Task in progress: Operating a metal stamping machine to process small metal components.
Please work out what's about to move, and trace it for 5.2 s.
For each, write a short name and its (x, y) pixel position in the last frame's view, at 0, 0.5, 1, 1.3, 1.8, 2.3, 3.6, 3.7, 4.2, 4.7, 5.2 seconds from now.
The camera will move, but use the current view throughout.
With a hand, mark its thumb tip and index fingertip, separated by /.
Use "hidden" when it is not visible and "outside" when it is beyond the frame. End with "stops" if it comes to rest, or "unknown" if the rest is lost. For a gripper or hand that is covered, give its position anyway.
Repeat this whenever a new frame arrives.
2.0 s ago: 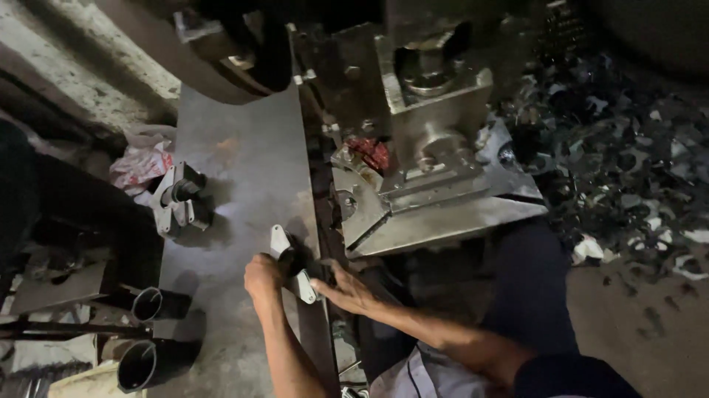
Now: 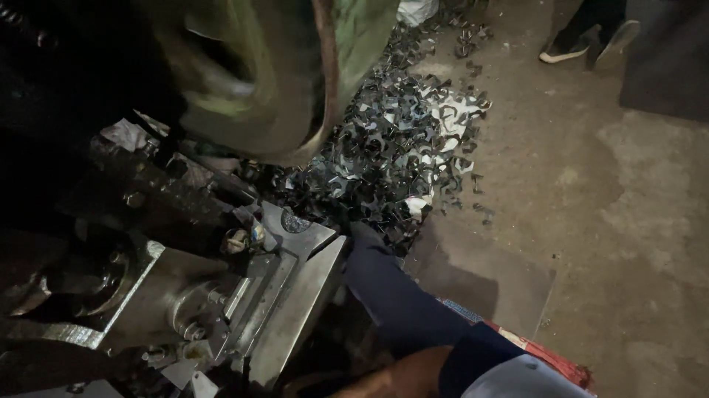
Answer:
stack of flat metal brackets: hidden hidden outside (207, 394) outside outside outside stops
notched metal bracket: hidden hidden hidden hidden hidden (232, 351) (229, 336) (227, 337) (227, 337) (227, 336) (239, 327)

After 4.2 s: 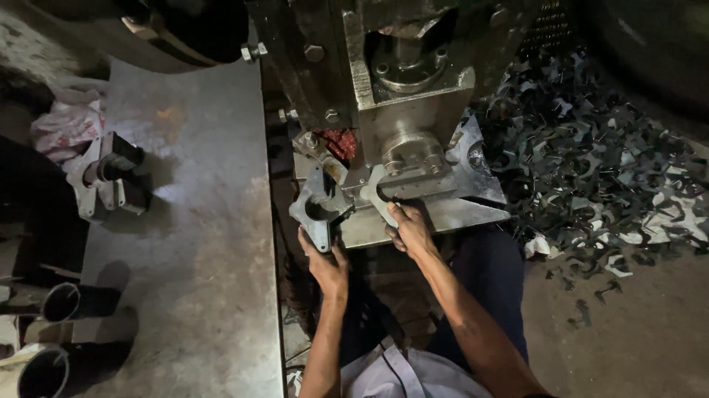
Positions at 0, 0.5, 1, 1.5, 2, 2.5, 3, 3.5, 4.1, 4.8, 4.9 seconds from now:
notched metal bracket: (374, 193) (375, 192) (376, 196) (386, 197) (378, 206) (434, 180) (431, 176) (426, 177) hidden hidden hidden
left hand: (333, 242)/(297, 228) (352, 247)/(315, 232) (378, 239)/(370, 214) (371, 196)/(371, 195) (375, 204)/(380, 196) (404, 228)/(411, 225) (308, 204)/(282, 198) (283, 204)/(277, 212) (366, 209)/(360, 224) (370, 242)/(366, 242) (375, 250)/(366, 240)
right hand: (390, 204)/(386, 216) (389, 202)/(387, 216) (409, 194)/(408, 209) (423, 197)/(409, 191) (410, 231)/(406, 223) (427, 207)/(423, 190) (426, 206)/(423, 192) (418, 201)/(423, 180) (542, 178)/(532, 176) (390, 211)/(387, 213) (390, 208)/(390, 210)

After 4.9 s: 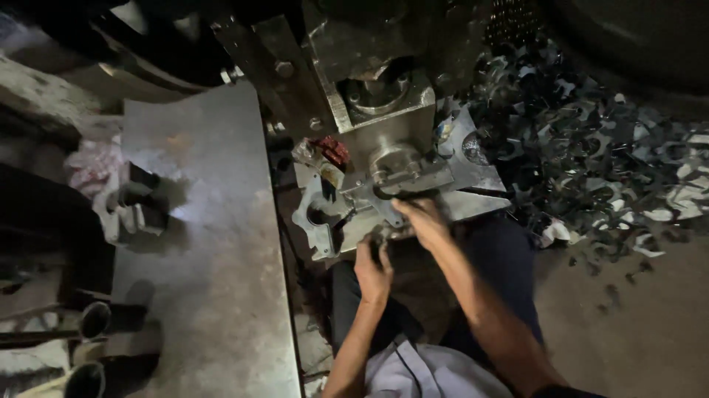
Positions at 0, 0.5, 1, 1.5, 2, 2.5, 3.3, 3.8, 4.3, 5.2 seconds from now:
stack of flat metal brackets: (316, 218) (316, 218) (316, 218) (317, 218) (319, 216) (319, 216) (319, 216) (319, 216) (330, 219) (319, 224)
notched metal bracket: (376, 203) (380, 201) (424, 171) (427, 167) (459, 175) hidden hidden hidden hidden hidden
notched metal bracket: hidden hidden hidden hidden (372, 225) (381, 201) (392, 195) (429, 176) (438, 172) hidden
left hand: (383, 245)/(373, 236) (368, 196)/(372, 195) (366, 219)/(363, 208) (303, 217)/(296, 231) (364, 217)/(363, 234) (372, 187)/(373, 207) (369, 202)/(368, 187) (397, 218)/(399, 219) (320, 221)/(293, 215) (371, 199)/(370, 213)
right hand: (393, 203)/(394, 205) (421, 195)/(411, 194) (416, 197)/(408, 185) (405, 194)/(418, 169) (468, 176)/(455, 167) (395, 210)/(392, 214) (427, 194)/(418, 192) (417, 203)/(410, 200) (417, 201)/(417, 193) (410, 221)/(403, 228)

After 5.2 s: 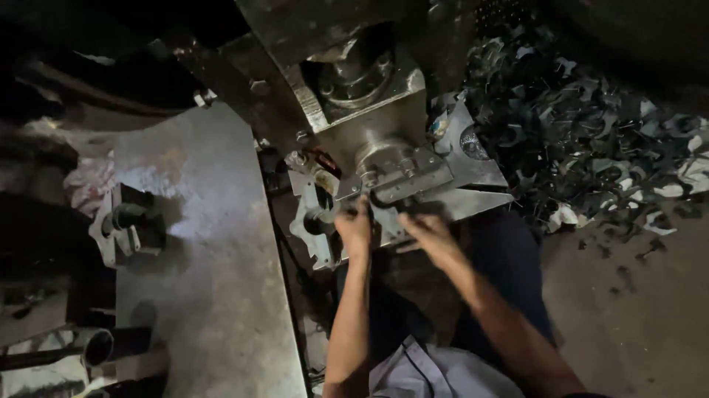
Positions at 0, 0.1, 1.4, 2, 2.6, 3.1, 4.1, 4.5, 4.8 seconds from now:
notched metal bracket: (378, 211) (376, 211) (417, 177) (423, 163) (521, 135) hidden hidden hidden hidden
notched metal bracket: hidden hidden hidden hidden (335, 231) (375, 212) (382, 210) (420, 170) (422, 163)
left hand: (365, 197)/(365, 211) (365, 195)/(366, 209) (382, 223)/(381, 218) (302, 230)/(290, 238) (329, 234)/(320, 243) (368, 202)/(366, 200) (366, 202)/(363, 209) (382, 230)/(383, 225) (313, 227)/(292, 221)
right hand: (405, 218)/(398, 224) (391, 219)/(388, 224) (411, 204)/(404, 195) (405, 197)/(413, 166) (509, 158)/(486, 153) (389, 222)/(387, 231) (419, 207)/(410, 213) (406, 203)/(398, 190) (402, 194)/(402, 179)

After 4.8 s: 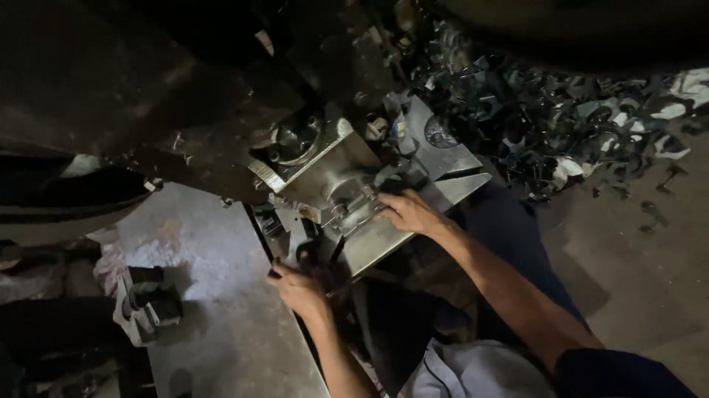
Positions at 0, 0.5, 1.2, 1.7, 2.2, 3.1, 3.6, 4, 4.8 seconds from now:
stack of flat metal brackets: (310, 254) (300, 254) (305, 263) (305, 263) (305, 263) (305, 263) (309, 255) (309, 252) (299, 268)
notched metal bracket: hidden hidden (364, 234) (356, 232) (366, 219) (386, 185) (391, 180) (384, 174) hidden
left hand: (308, 267)/(287, 267) (261, 269)/(274, 274) (350, 219)/(353, 238) (369, 263)/(364, 262) (363, 232)/(340, 217) (340, 262)/(339, 254) (295, 269)/(273, 264) (292, 262)/(289, 275) (336, 263)/(336, 271)
right hand: (383, 212)/(378, 198) (384, 196)/(378, 189) (376, 231)/(380, 246) (372, 229)/(376, 244) (390, 205)/(383, 214) (382, 220)/(375, 213) (376, 216)/(371, 208) (387, 191)/(382, 185) (393, 258)/(387, 273)

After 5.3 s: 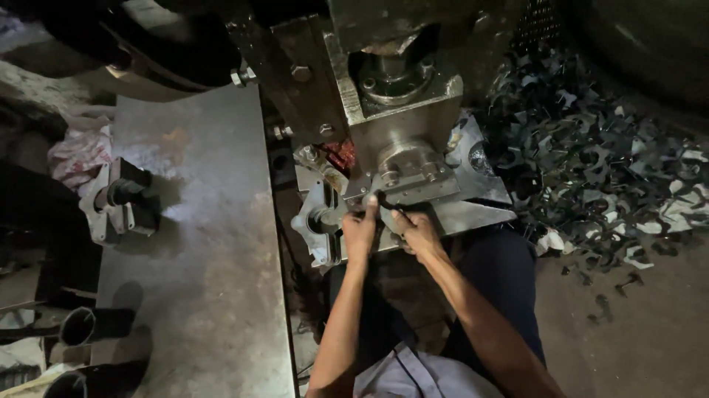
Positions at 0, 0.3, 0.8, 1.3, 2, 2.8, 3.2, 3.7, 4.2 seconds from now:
notched metal bracket: (381, 207) (381, 197) (395, 195) (404, 199) (438, 170) hidden hidden hidden hidden
notched metal bracket: hidden hidden hidden hidden hidden (378, 209) (381, 207) (395, 190) (422, 176)
left hand: (373, 200)/(374, 217) (388, 235)/(385, 232) (388, 210)/(381, 187) (390, 216)/(392, 202) (296, 219)/(290, 232) (371, 198)/(370, 213) (374, 206)/(370, 218) (378, 201)/(375, 181) (377, 212)/(378, 205)
right hand: (394, 212)/(395, 229) (395, 201)/(401, 220) (418, 196)/(407, 196) (415, 211)/(408, 205) (422, 192)/(440, 163) (407, 220)/(397, 225) (398, 215)/(396, 221) (421, 191)/(412, 191) (412, 199)/(404, 193)

